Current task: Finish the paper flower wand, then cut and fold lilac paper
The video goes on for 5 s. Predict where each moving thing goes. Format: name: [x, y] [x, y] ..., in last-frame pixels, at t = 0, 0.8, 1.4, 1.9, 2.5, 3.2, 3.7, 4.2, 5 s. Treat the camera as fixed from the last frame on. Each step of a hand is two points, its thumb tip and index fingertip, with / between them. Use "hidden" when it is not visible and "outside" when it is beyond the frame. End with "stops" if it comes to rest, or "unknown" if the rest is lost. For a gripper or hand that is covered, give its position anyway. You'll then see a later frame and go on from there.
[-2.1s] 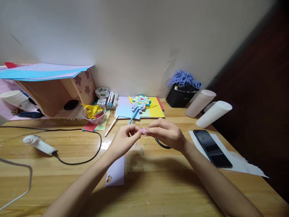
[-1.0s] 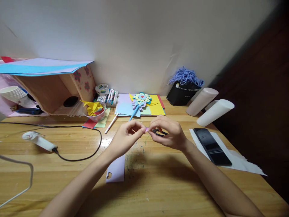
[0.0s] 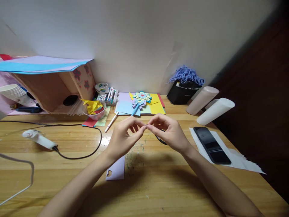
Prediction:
black scissors: [160, 137] [160, 137] [160, 137] [160, 137] [156, 131] [179, 127] stops
left hand: [145, 128]/[145, 129] [146, 127]/[145, 128] [147, 130]/[149, 128] [146, 128]/[145, 127] [138, 121]/[136, 123] [141, 126]/[143, 124] [144, 125]/[146, 128] stops
right hand: [148, 127]/[150, 127] [150, 127]/[150, 126] [150, 128]/[151, 129] [154, 125]/[155, 125] [160, 137]/[160, 135] [146, 123]/[144, 122] [146, 125]/[146, 125] [147, 125]/[147, 125] [149, 125]/[147, 126]

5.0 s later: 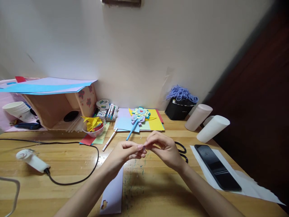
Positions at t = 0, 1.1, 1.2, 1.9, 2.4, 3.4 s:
left hand: [143, 146]/[145, 151] [142, 146]/[142, 147] [143, 146]/[142, 148] [142, 141]/[142, 145] [142, 143]/[142, 146] [145, 146]/[147, 150]

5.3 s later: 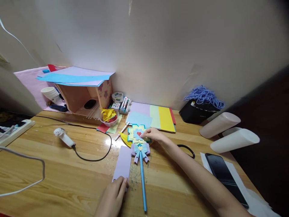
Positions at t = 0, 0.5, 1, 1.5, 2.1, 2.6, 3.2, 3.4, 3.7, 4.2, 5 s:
small lilac paper flower: [141, 135] hidden hidden hidden hidden hidden [135, 133] [133, 134] [133, 134] [133, 135] [135, 137]
white hot glue gun: [65, 137] [65, 137] [61, 135] [60, 154] [167, 150] [163, 147] [155, 146] [152, 145] [150, 145] [150, 145] [152, 149]
right hand: [141, 137]/[142, 138] [142, 132]/[143, 134] [90, 165]/[88, 166] [91, 181]/[96, 159] [160, 155]/[152, 151] [158, 153]/[151, 159] [152, 152]/[149, 162] [149, 150]/[149, 160] [148, 149]/[148, 158] [147, 150]/[148, 158] [149, 154]/[150, 162]

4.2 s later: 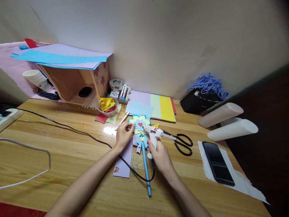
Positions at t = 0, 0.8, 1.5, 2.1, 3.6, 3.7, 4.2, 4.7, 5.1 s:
small lilac paper flower: [134, 125] [136, 127] [113, 125] [27, 158] [153, 140] [153, 139] [145, 129] stops
white hot glue gun: [154, 136] [157, 140] [159, 139] [60, 125] [62, 122] stops
left hand: [134, 125]/[134, 127] [135, 127]/[135, 129] [112, 127]/[114, 127] [22, 163]/[28, 160] [155, 142]/[154, 143] [154, 140]/[152, 145] [142, 142]/[144, 143] stops
right hand: [149, 141]/[150, 147] [151, 144]/[152, 151] [153, 143]/[147, 153] [53, 134]/[62, 128] [155, 140]/[156, 140] [155, 136]/[156, 136] [146, 129]/[148, 131] stops

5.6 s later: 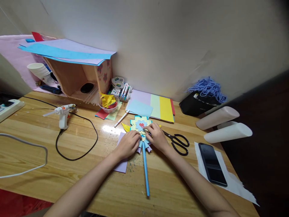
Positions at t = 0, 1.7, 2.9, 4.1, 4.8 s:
small lilac paper flower: [144, 128] [143, 128] [143, 128] [143, 128] [121, 113]
paper flower wand: [143, 136] [143, 136] [144, 136] [143, 136] [119, 126]
right hand: [147, 131]/[143, 130] [118, 172]/[110, 160] [152, 132]/[148, 129] [145, 161]/[146, 166] [119, 166]/[116, 163]

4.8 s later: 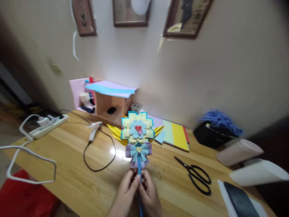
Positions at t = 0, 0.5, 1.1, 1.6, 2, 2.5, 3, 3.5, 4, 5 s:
small lilac paper flower: [140, 132] [46, 150] [80, 135] [145, 118] hidden hidden hidden hidden hidden hidden
paper flower wand: [139, 143] [46, 162] [77, 146] [142, 126] [123, 82] [109, 85] [112, 86] stops
lilac paper strip with cutout: [136, 169] [136, 169] [136, 169] [136, 169] [136, 169] [136, 169] [136, 169] [136, 173] [146, 150] [142, 147]
left hand: [138, 174]/[139, 170] [60, 192]/[69, 183] [78, 177]/[88, 172] [134, 161]/[138, 161] [129, 143]/[131, 144] [124, 147]/[127, 146] [134, 158]/[134, 149] [138, 169]/[138, 151] [138, 155]/[137, 158] [135, 148]/[134, 148]
right hand: [138, 179]/[134, 177] [58, 209]/[56, 195] [79, 192]/[80, 184] [142, 159]/[135, 161] [144, 99]/[140, 101] [127, 87]/[126, 88] [144, 114]/[141, 112] [144, 164]/[144, 156] [153, 143]/[152, 145] [153, 148]/[152, 145]

